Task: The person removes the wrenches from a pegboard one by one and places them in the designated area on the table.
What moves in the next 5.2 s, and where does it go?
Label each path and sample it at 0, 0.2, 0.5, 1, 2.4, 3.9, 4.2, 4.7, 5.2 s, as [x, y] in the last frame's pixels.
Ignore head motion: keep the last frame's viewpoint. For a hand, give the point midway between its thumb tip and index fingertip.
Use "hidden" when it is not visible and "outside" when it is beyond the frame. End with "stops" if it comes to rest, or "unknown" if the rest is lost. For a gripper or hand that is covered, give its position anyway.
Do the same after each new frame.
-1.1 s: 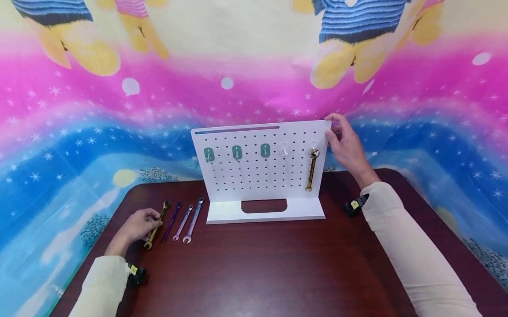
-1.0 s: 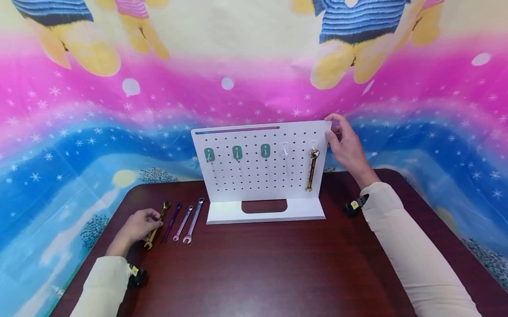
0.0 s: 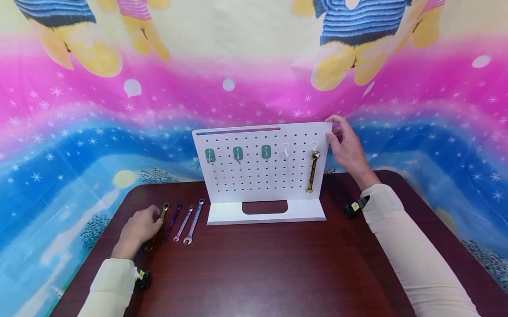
gold combination wrench: [313, 172] [313, 172] [313, 172] [313, 172] [313, 172] [320, 184] stops
left hand: [163, 217] [173, 207] [202, 198] [260, 199] [313, 183] [328, 190] [330, 189] [332, 186] [332, 185]

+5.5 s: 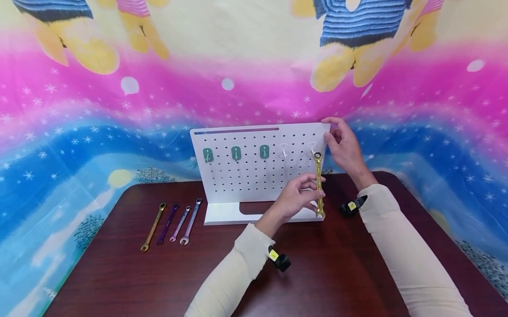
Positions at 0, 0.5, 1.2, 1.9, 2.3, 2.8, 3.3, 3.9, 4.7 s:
gold combination wrench: [319, 185] [291, 209] [225, 216] [174, 214] [152, 220] [140, 227] [141, 227] stops
left hand: [327, 188] [299, 211] [232, 217] [180, 213] [159, 217] [146, 225] stops

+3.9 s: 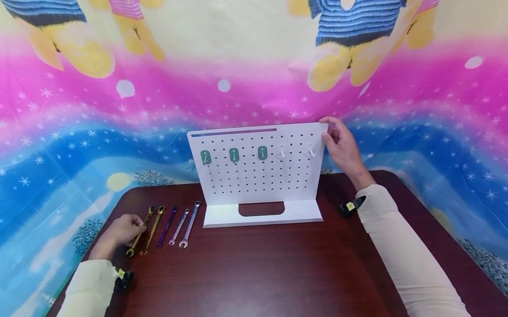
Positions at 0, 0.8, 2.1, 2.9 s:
left hand: [145, 229] [145, 229] [228, 208] [252, 228]
right hand: [324, 126] [324, 126] [319, 181] [296, 241]

